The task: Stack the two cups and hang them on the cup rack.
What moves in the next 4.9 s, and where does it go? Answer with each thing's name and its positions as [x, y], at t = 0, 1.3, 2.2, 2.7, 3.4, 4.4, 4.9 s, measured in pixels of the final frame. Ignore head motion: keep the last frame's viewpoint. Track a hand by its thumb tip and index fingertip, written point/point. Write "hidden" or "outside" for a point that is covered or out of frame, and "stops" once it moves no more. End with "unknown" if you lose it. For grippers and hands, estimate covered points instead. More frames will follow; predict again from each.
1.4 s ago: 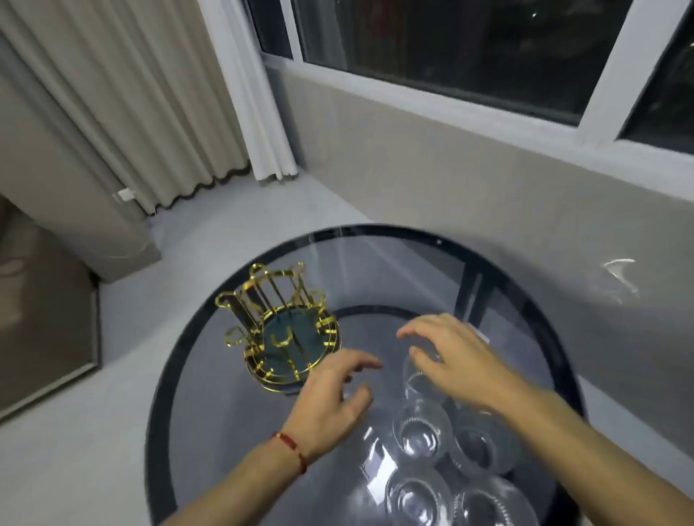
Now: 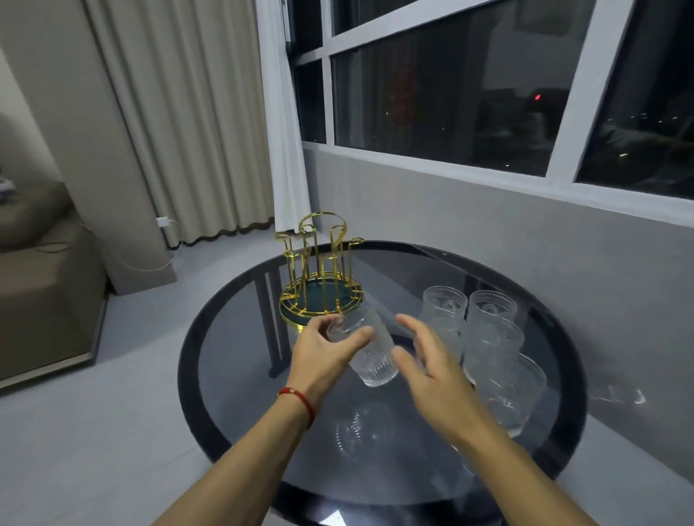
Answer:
clear ribbed glass cup: [365, 347] [306, 209] [307, 244] stops
clear ribbed glass cup: [442, 339] [442, 339] [442, 339] [442, 339] [438, 350] [373, 301] [367, 204]
left hand: [375, 329]/[343, 316] [338, 339]/[323, 305] [333, 343]/[322, 307] [370, 353]/[359, 312] [458, 350]/[416, 304] [323, 285]/[340, 305] [339, 331]/[323, 302]
right hand: [394, 347]/[393, 313] [301, 202]/[309, 180] [301, 204]/[302, 206] [409, 320]/[397, 306] [481, 362]/[503, 332] [391, 285]/[390, 290] [364, 189]/[395, 178]

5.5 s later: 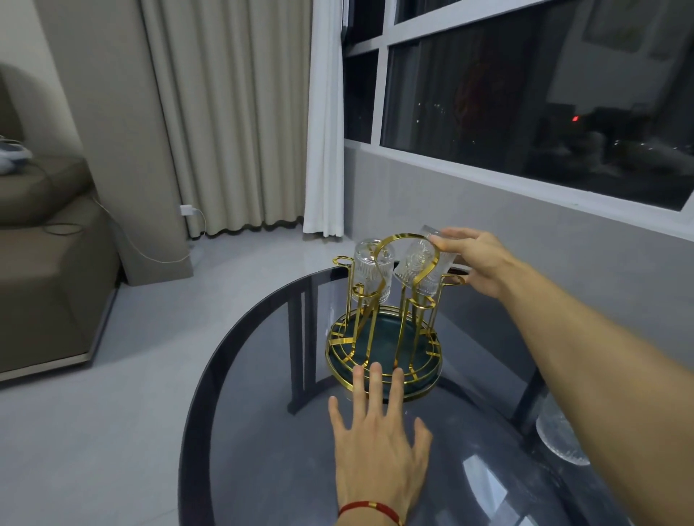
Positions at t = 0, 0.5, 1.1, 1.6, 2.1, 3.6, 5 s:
clear ribbed glass cup: [425, 264] [416, 273] stops
clear ribbed glass cup: outside outside outside outside outside [350, 220] [346, 289]
left hand: [423, 413]/[400, 359] [423, 413]/[400, 359] [418, 417]/[400, 363] outside/[669, 485] outside [427, 423]/[400, 368] [420, 428]/[402, 374]
right hand: [426, 242]/[435, 236] [424, 275]/[413, 245] [511, 277]/[494, 249] outside outside [347, 196]/[372, 159] [408, 292]/[389, 273]

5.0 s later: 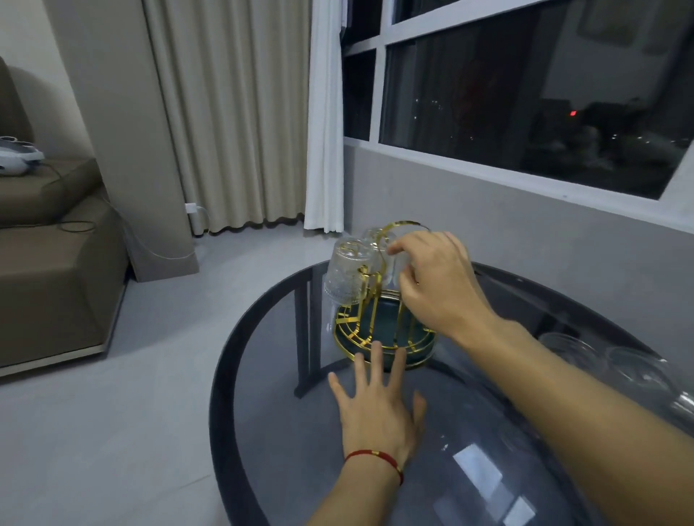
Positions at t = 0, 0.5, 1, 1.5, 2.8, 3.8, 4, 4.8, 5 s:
clear ribbed glass cup: [664, 446] [664, 446] [659, 447] [639, 454] [447, 271] [451, 284] stops
clear ribbed glass cup: [640, 376] [640, 376] [640, 376] [640, 376] [640, 376] [640, 376] [640, 376] [651, 411] [526, 402]
left hand: [418, 390]/[401, 345] [507, 429]/[494, 356] [570, 449]/[537, 376] [631, 472]/[552, 374] [421, 396]/[402, 345] [424, 397]/[404, 348] [477, 415]/[467, 358] [585, 424]/[515, 345] [533, 382]/[457, 326]
right hand: [405, 269]/[389, 253] [642, 429]/[641, 389] [632, 461]/[675, 436] [606, 486]/[646, 435] [437, 252]/[459, 229] [598, 363]/[615, 331] [658, 395]/outside [620, 449]/[637, 369] [511, 455]/[527, 368]

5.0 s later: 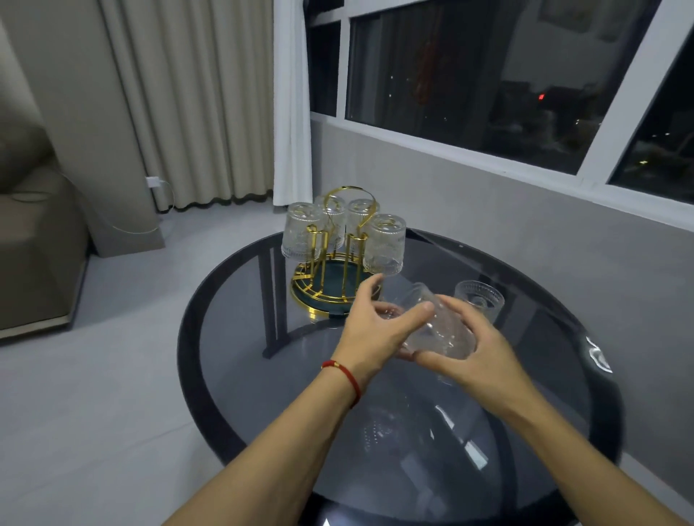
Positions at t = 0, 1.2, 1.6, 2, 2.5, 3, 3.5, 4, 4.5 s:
clear ribbed glass cup: [429, 323] [317, 240] [313, 258] [316, 252] stops
clear ribbed glass cup: [477, 304] [477, 304] [477, 304] [477, 304] [477, 304] [427, 312] [407, 284] [366, 236] [356, 258]
left hand: [430, 304]/[385, 271] [361, 328]/[345, 300] [360, 330]/[349, 304] [364, 335]/[353, 314] [390, 326]/[380, 310] [444, 322]/[403, 277] [368, 281]/[368, 282] [361, 338]/[344, 296] [360, 338]/[342, 298]
right hand: [412, 358]/[433, 299] [300, 228]/[314, 195] [303, 232]/[317, 218] [369, 263]/[366, 245] [454, 317]/[508, 299] [410, 341]/[431, 301] [409, 287]/[431, 267] [363, 235]/[377, 189] [347, 249]/[354, 226]

